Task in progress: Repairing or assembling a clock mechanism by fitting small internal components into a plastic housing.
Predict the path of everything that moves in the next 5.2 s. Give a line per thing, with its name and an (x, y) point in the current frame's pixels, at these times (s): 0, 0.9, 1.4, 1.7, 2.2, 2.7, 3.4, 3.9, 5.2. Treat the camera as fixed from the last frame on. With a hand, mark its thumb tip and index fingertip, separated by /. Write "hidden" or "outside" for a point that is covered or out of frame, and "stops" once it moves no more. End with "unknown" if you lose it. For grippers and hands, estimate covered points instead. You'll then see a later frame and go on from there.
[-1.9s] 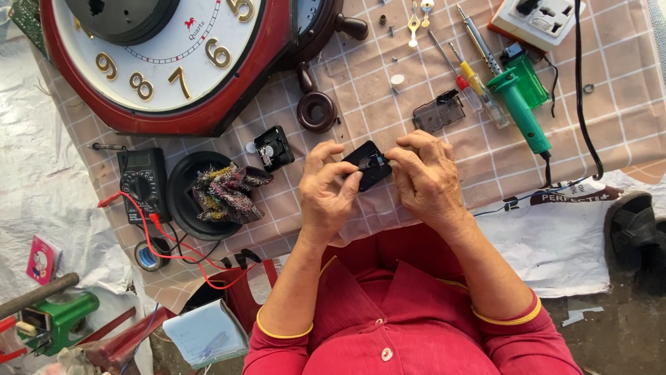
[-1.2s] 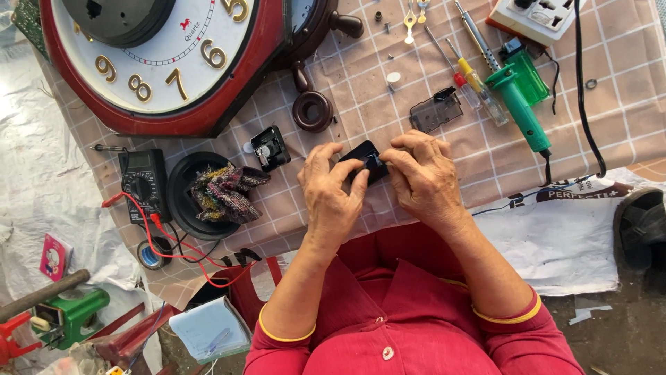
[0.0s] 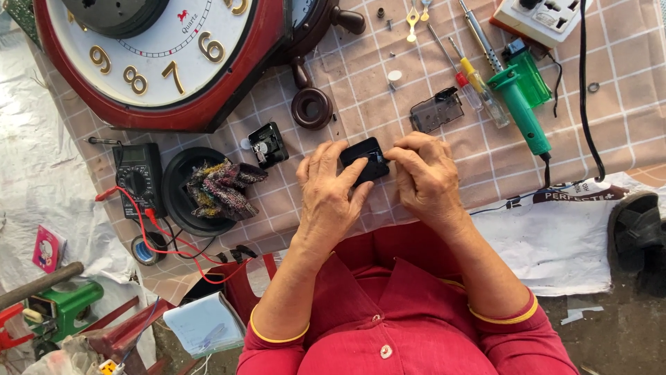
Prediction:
left hand: (372, 182)/(364, 161) (368, 181)/(366, 160) (369, 183)/(365, 164) (370, 184)/(364, 165) (369, 184)/(363, 165) (338, 185)/(332, 169) (347, 182)/(343, 167) (349, 184)/(343, 165) (368, 184)/(360, 168)
right hand: (396, 158)/(387, 156) (374, 179)/(377, 162) (373, 181)/(376, 166) (374, 181)/(375, 165) (371, 182)/(370, 164) (370, 180)/(367, 164) (369, 184)/(369, 163) (400, 165)/(388, 161) (387, 168)/(383, 170)

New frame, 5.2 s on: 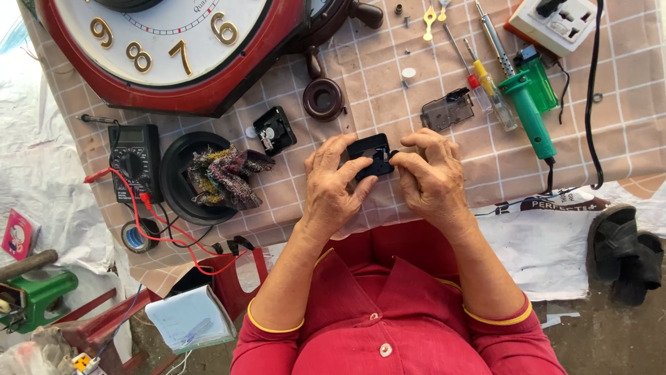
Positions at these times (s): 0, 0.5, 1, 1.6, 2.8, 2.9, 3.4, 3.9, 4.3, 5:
right hand: (398, 162)/(394, 163) (391, 169)/(389, 166) (391, 169)/(387, 166) (389, 169)/(386, 165) (383, 173)/(381, 155) (387, 173)/(384, 154) (408, 162)/(397, 157) (387, 168)/(388, 164) (382, 173)/(383, 156) (382, 169)/(381, 154)

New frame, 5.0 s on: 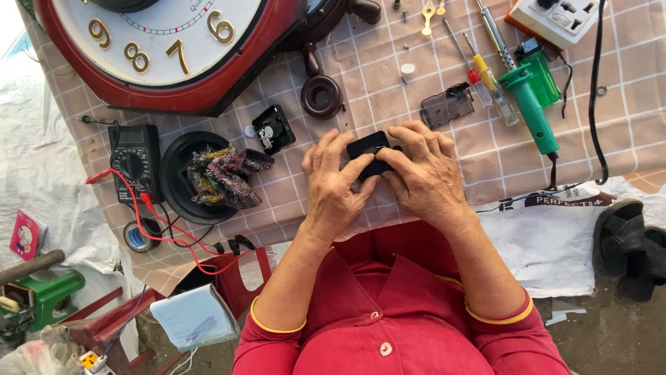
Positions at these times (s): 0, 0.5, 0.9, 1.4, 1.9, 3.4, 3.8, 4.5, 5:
left hand: (379, 174)/(371, 157) (379, 173)/(375, 173) (378, 179)/(375, 178) (376, 186)/(372, 184) (373, 193)/(366, 179) unknown
right hand: (381, 168)/(379, 153) (383, 171)/(378, 153) (385, 177)/(379, 156) (382, 183)/(376, 163) (381, 187)/(376, 167) (376, 178)/(373, 160) (378, 178)/(372, 161) (377, 173)/(373, 155) (378, 172)/(375, 152)

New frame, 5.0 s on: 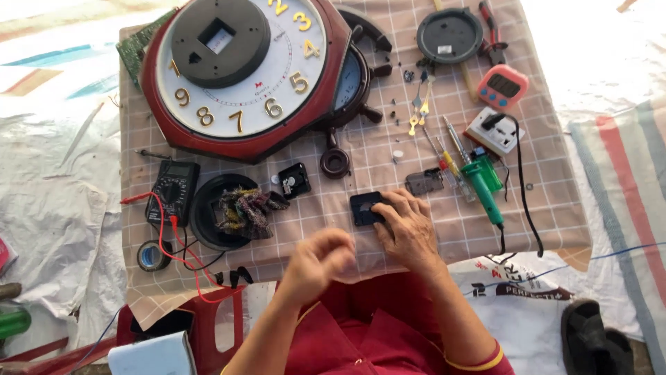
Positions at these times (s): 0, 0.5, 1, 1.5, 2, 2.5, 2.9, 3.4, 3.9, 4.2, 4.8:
black square clock movement housing: (366, 208) (367, 209) (374, 209) (366, 218) (351, 205) (348, 207) (347, 207) (352, 208) (354, 192) stops
small flat black inner plate: hidden hidden hidden hidden hidden hidden hidden hidden (394, 200) (394, 186) (394, 186)
left hand: (353, 256)/(356, 250) (348, 221)/(338, 193) (348, 205)/(345, 185) (345, 198)/(373, 191) (324, 187)/(359, 178) (324, 189)/(356, 179) (325, 189)/(355, 179) (336, 196)/(360, 181) (331, 176)/(359, 166) (333, 174)/(364, 165) (337, 178)/(366, 166)
right hand: (376, 224)/(374, 208) (373, 231)/(375, 194) (375, 227)/(383, 197) (368, 238)/(377, 202) (422, 199)/(416, 189) (382, 210)/(386, 205) (379, 212)/(377, 210) (361, 216)/(353, 201) (403, 198)/(399, 187) (400, 201)/(397, 200) (371, 198)/(367, 195)

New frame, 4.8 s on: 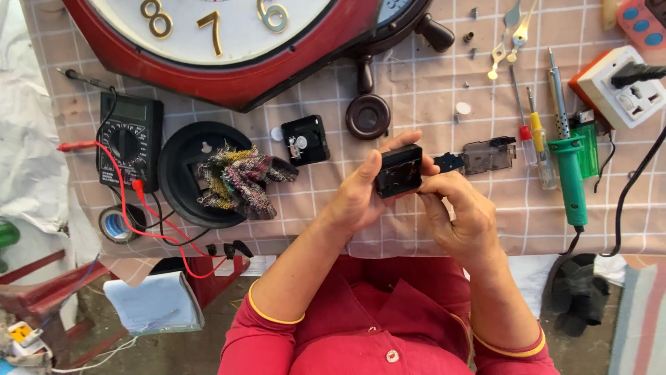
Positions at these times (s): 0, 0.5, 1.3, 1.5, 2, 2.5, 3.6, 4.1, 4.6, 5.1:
black square clock movement housing: (399, 171) (392, 170) (398, 174) (398, 175) (397, 173) (397, 173) (401, 177) (402, 180) (381, 182) (357, 191)
left hand: (374, 153)/(417, 132) (365, 146)/(410, 130) (379, 158)/(419, 142) (381, 158)/(420, 152) (376, 157)/(418, 144) (376, 162)/(416, 139) (384, 178)/(424, 145) (378, 176)/(421, 141) (351, 169)/(396, 132) (317, 178)/(365, 143)
right hand: (421, 189)/(418, 188) (433, 182)/(431, 189) (411, 175)/(409, 175) (411, 176)/(414, 174) (418, 178)/(412, 175) (412, 180)/(404, 172) (403, 191)/(406, 179) (404, 194)/(408, 184) (455, 188)/(444, 181) (399, 161)/(400, 156)

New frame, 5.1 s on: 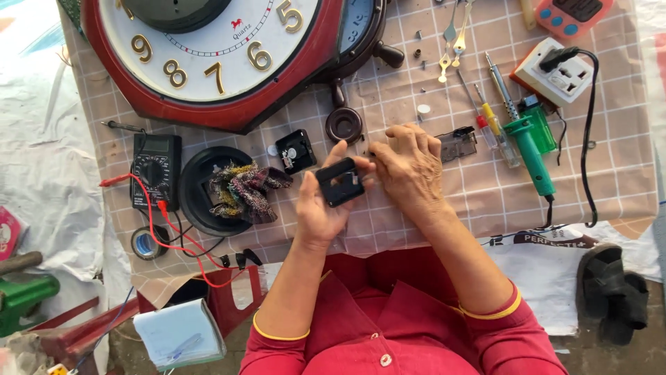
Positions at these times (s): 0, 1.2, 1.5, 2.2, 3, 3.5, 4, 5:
black square clock movement housing: (340, 182) (344, 181) (344, 181) (370, 185) (380, 177) stops
left hand: (304, 172)/(341, 142) (316, 172)/(344, 144) (319, 176)/(345, 145) (375, 183)/(357, 150) (360, 213)/(360, 205) (375, 189)/(373, 188) (356, 186)/(359, 184) (369, 177)/(365, 176)
right hand: (373, 155)/(373, 150) (342, 195)/(344, 194) (351, 193)/(351, 192) (420, 185)/(419, 188) (416, 211)/(408, 210) (413, 206)/(406, 205) stops

